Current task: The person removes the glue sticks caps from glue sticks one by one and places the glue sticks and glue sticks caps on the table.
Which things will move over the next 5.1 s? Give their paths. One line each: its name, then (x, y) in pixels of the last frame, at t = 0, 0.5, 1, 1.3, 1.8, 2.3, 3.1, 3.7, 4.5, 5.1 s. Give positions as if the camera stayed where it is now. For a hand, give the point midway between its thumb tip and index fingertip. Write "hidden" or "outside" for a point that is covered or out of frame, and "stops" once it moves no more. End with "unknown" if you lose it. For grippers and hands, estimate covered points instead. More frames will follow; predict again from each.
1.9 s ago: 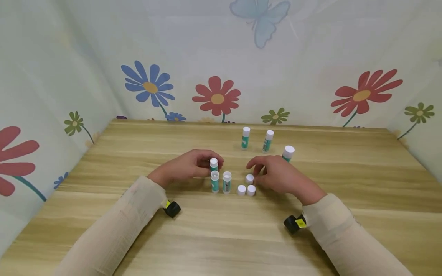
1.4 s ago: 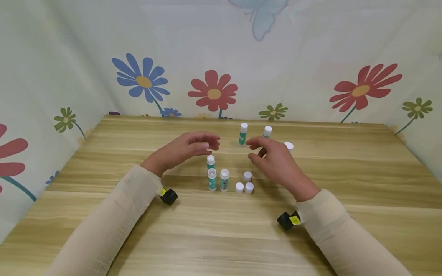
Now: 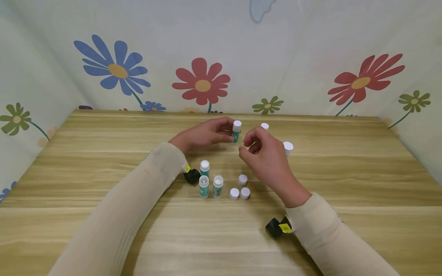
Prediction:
small teal glue stick: (235, 136) (230, 136) (222, 129) (216, 133) (222, 150) (228, 157) (229, 159) (231, 163) (229, 161) (225, 156)
small white cap: (237, 125) (233, 123) (223, 114) (215, 117) (223, 132) (231, 139) (231, 141) (233, 147) (231, 143) (238, 138)
left hand: (239, 134) (235, 131) (227, 124) (220, 127) (226, 143) (233, 152) (233, 154) (235, 156) (234, 154) (230, 151)
right hand: (247, 146) (247, 145) (246, 139) (238, 136) (227, 137) (231, 140) (234, 141) (234, 145) (233, 143) (238, 137)

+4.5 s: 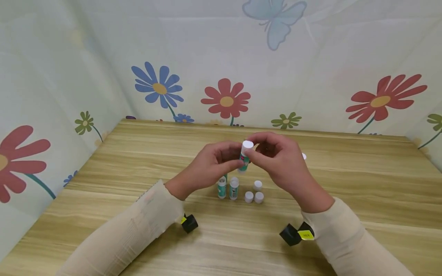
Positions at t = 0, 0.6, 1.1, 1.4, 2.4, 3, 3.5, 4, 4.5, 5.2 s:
small teal glue stick: (244, 162) (242, 159) (230, 151) (226, 156) (225, 163) stops
small white cap: (247, 146) (252, 142) (253, 149) (253, 163) (248, 182) stops
left hand: (249, 157) (246, 154) (235, 148) (230, 154) (230, 162) (229, 162) (228, 162) (228, 155) (229, 154) (238, 154)
right hand: (249, 147) (253, 141) (252, 151) (254, 163) (250, 181) (250, 181) (249, 177) (252, 168) (276, 140) (280, 142)

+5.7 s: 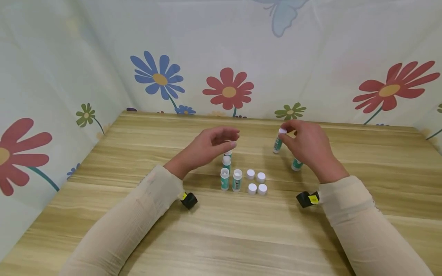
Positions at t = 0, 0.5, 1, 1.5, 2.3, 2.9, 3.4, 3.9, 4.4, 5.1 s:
small teal glue stick: (278, 143) (273, 136) (256, 148) (253, 156) (252, 157) (253, 166) (250, 161) (252, 167) (248, 157) (249, 158)
small white cap: (282, 133) (279, 124) (261, 134) (254, 141) (254, 140) (254, 149) (252, 144) (254, 149) (252, 141) (252, 142)
left hand: (240, 139) (246, 135) (255, 144) (257, 153) (257, 154) (257, 160) (255, 158) (258, 160) (253, 156) (255, 154)
right hand: (282, 133) (278, 125) (262, 135) (258, 141) (255, 141) (255, 147) (254, 145) (255, 148) (255, 143) (255, 141)

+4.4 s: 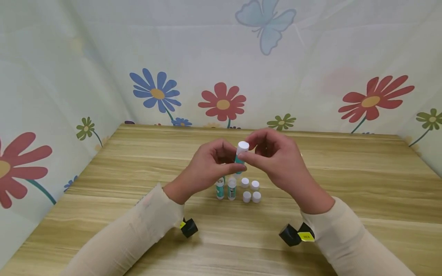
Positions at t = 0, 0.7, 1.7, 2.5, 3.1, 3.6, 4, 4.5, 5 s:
small teal glue stick: hidden (239, 158) (234, 165) (212, 140) (221, 151) stops
small white cap: (243, 147) (243, 147) (248, 146) (240, 159) (235, 177) stops
left hand: (245, 161) (247, 160) (248, 161) (220, 135) (227, 152) (229, 155) (229, 155) (228, 154) (223, 141)
right hand: (246, 149) (246, 147) (248, 145) (240, 158) (237, 175) (236, 178) (237, 177) (241, 173) (268, 148)

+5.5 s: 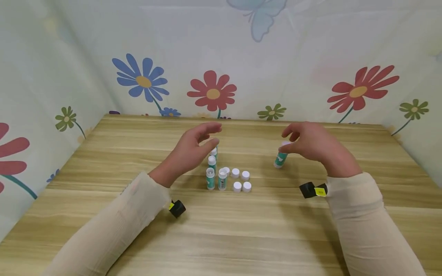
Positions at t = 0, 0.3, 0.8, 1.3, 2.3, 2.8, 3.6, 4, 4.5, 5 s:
large teal glue stick with white cap: (282, 156) (281, 154) (280, 151) (274, 137) (241, 159) (235, 153) (241, 156) (241, 165) (237, 158) (239, 169)
left hand: (224, 133) (238, 150) (242, 154) (241, 148) (245, 157) (242, 151) (244, 154) (244, 160) (243, 156) (243, 163)
right hand: (281, 144) (283, 148) (283, 142) (278, 129) (245, 142) (240, 137) (241, 141) (240, 144) (241, 142) (240, 147)

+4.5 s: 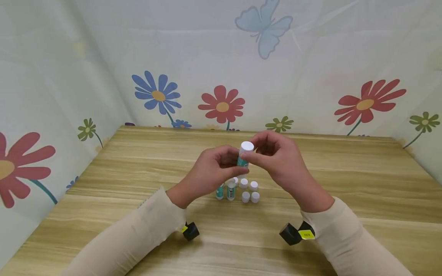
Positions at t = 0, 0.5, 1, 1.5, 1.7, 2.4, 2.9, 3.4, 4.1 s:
large teal glue stick with white cap: (244, 158) (245, 168) (244, 165) (244, 163) (242, 170) (243, 160) (245, 168) (241, 158) (245, 168)
right hand: (248, 149) (247, 155) (245, 154) (246, 154) (244, 158) (247, 152) (247, 157) (246, 150) (247, 154)

